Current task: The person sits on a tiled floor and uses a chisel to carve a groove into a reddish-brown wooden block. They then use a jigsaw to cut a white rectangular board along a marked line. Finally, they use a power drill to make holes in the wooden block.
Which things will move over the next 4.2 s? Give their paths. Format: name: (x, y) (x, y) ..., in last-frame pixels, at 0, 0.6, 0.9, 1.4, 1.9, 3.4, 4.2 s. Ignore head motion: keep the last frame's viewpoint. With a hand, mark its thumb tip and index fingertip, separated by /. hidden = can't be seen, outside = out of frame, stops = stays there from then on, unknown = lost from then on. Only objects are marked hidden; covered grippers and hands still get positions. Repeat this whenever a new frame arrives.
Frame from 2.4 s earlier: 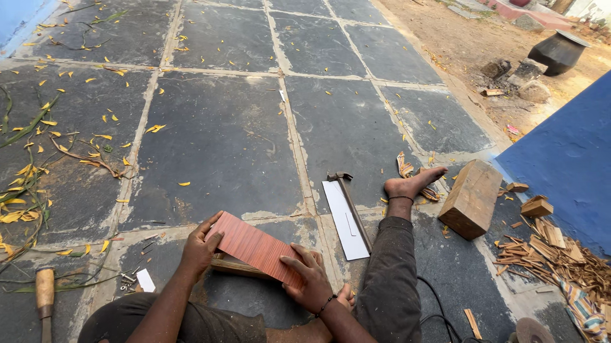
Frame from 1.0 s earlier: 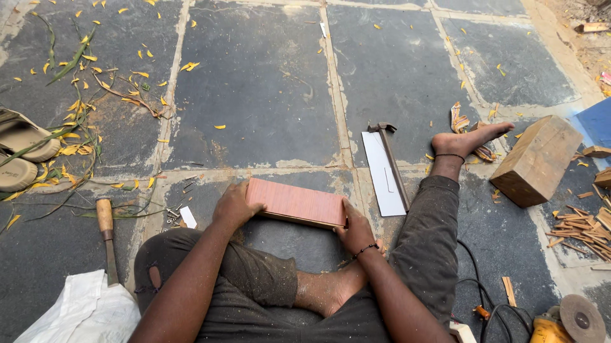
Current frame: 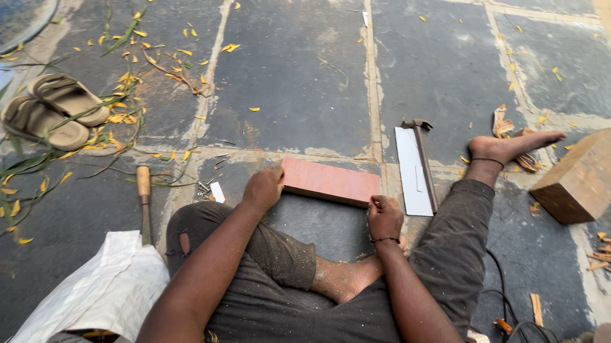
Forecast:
reddish-brown wood-grain laminate panel: (330, 180) (328, 179) (328, 178) (328, 183) (331, 182) (338, 181) (344, 184)
left hand: (282, 184)/(280, 175) (281, 183)/(280, 175) (279, 179)/(280, 175) (282, 187)/(281, 179) (283, 186)/(283, 176) (286, 187)/(284, 187) (291, 184)/(289, 183)
right hand: (371, 203)/(373, 197) (370, 200)/(372, 199) (368, 203)/(372, 204) (375, 203)/(379, 198) (375, 204)/(378, 203) (385, 201)/(384, 197) (390, 203)/(392, 201)

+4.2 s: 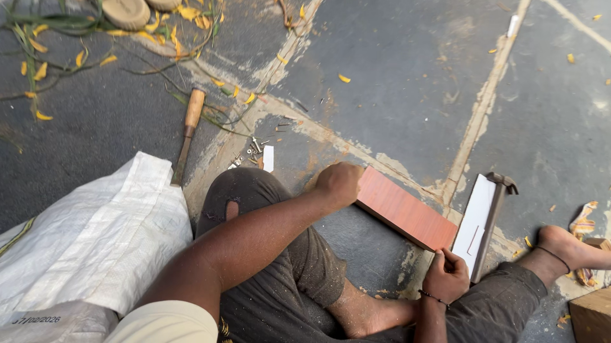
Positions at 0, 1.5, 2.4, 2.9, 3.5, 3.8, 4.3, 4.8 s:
reddish-brown wood-grain laminate panel: (407, 210) (409, 204) (406, 204) (407, 205) (385, 189) stops
left hand: (354, 184)/(352, 181) (353, 180)/(352, 182) (354, 183)/(349, 184) (351, 179)/(353, 178) (332, 170)/(335, 159) stops
right hand: (442, 251)/(445, 250) (442, 249)/(445, 246) (438, 248)/(440, 246) (436, 246)/(439, 247) (417, 235)/(419, 232) stops

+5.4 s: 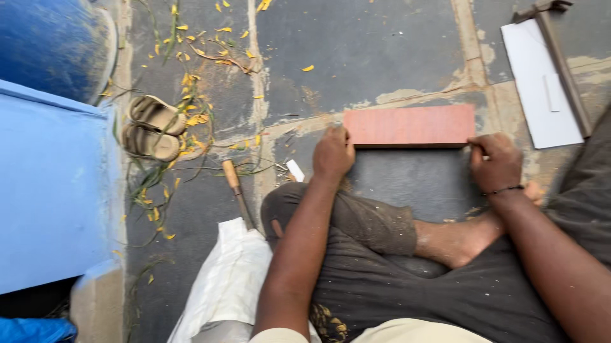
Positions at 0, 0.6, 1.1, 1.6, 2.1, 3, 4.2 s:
reddish-brown wood-grain laminate panel: (409, 126) (420, 132) (414, 131) (416, 131) (411, 132) (411, 140) (411, 140)
left hand: (351, 142)/(347, 138) (359, 142)/(357, 138) (350, 142)/(352, 135) (353, 143)/(354, 138) (350, 144)/(351, 140) (351, 146)/(347, 123) (372, 139)/(374, 123)
right hand: (476, 143)/(472, 142) (488, 151)/(484, 148) (480, 150)/(478, 148) (480, 154)/(478, 151) (474, 154)/(475, 152) outside unknown

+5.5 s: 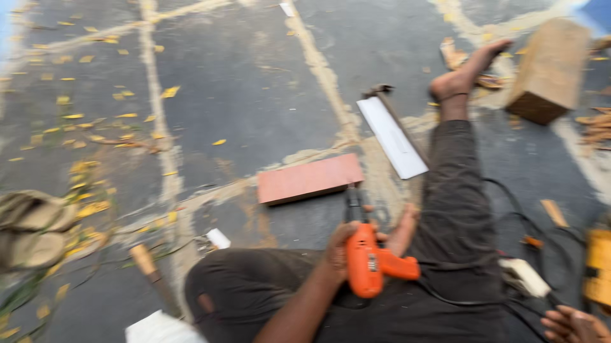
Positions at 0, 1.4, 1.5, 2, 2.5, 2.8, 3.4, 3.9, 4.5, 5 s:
orange power drill: (364, 257) (350, 254) (351, 253) (354, 260) (373, 260) (374, 249) (360, 257) (372, 258) (253, 266) (395, 249)
white power socket box: (524, 278) (524, 273) (518, 270) (512, 268) hidden hidden hidden hidden (552, 254) (552, 254)
left hand: (355, 223)/(371, 208) (342, 220)/(357, 214) (343, 220)/(358, 213) (344, 225)/(356, 220) (358, 227)/(370, 227) (361, 223)/(376, 227) (350, 221)/(369, 228) (327, 238)/(343, 234) (242, 233)/(258, 225) (377, 215)/(398, 211)
right hand: (587, 313)/(583, 310) (541, 296)/(544, 282) (536, 291)/(539, 281) (510, 268)/(516, 261) (361, 243)/(360, 235) (357, 245)/(356, 237) (356, 245)/(354, 237) (358, 253)/(354, 245) (441, 249)/(440, 246) (535, 270)/(542, 255)

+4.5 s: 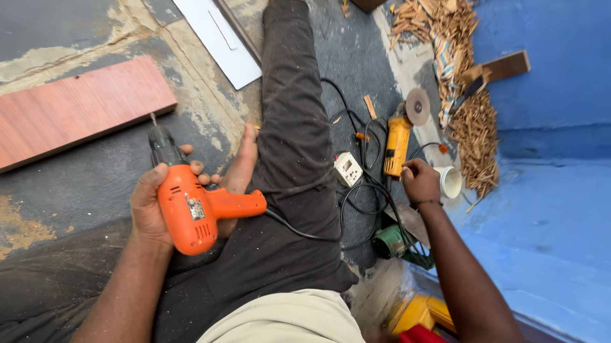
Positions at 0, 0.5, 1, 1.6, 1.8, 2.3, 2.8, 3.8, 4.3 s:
orange power drill: (187, 208) (365, 182) (320, 176) (329, 192) (331, 195) (332, 192) (338, 197) (326, 197) (329, 191)
orange plug on black cord: (443, 149) (443, 149) (443, 149) (443, 149) (443, 149) (443, 149) (443, 149) outside hidden
left hand: (163, 167)/(189, 152) (350, 141)/(375, 135) (317, 137)/(338, 135) (321, 157)/(346, 159) (328, 158)/(346, 167) (330, 154)/(348, 165) (338, 158)/(355, 167) (327, 158)/(342, 168) (327, 153)/(343, 163)
right hand: (405, 169)/(405, 165) (484, 187)/(494, 173) (528, 179)/(542, 166) (526, 214)/(529, 212) (492, 192)/(496, 184) (557, 206)/(569, 201) (571, 185)/(569, 181) (584, 191)/(598, 188) (609, 189)/outside

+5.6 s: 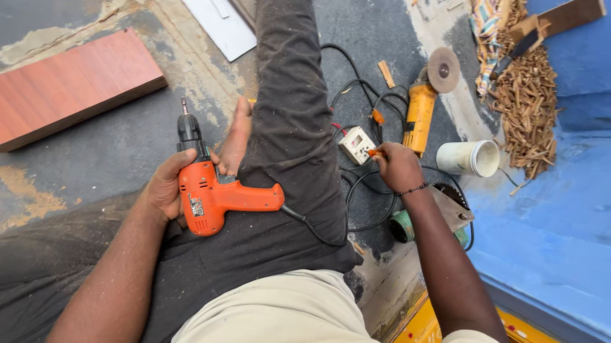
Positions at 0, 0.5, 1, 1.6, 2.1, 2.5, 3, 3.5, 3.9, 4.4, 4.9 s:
orange power drill: (201, 196) (200, 202) (201, 202) (154, 190) (162, 204) (163, 207) (164, 204) (166, 202) (160, 202) (171, 200) (189, 210)
orange plug on black cord: (375, 152) (370, 148) (365, 149) (350, 182) (350, 182) (350, 182) (350, 182) (350, 182) (350, 182) hidden hidden
left hand: (191, 153)/(215, 160) (190, 157)/(212, 164) (191, 157)/(212, 164) (120, 145)/(143, 145) (123, 139)/(118, 148) (124, 139)/(118, 153) (123, 138)/(116, 149) (126, 137)/(119, 149) (46, 128)/(109, 130) outside outside
right hand: (374, 156)/(378, 151) (373, 148)/(377, 147) (369, 148)/(374, 148) (195, 188)/(173, 155) (201, 192)/(172, 168) (201, 191)/(154, 166) (201, 187)/(179, 172) (203, 187)/(173, 165) (200, 190)/(168, 161) (198, 199)/(167, 167) (217, 196)/(170, 173)

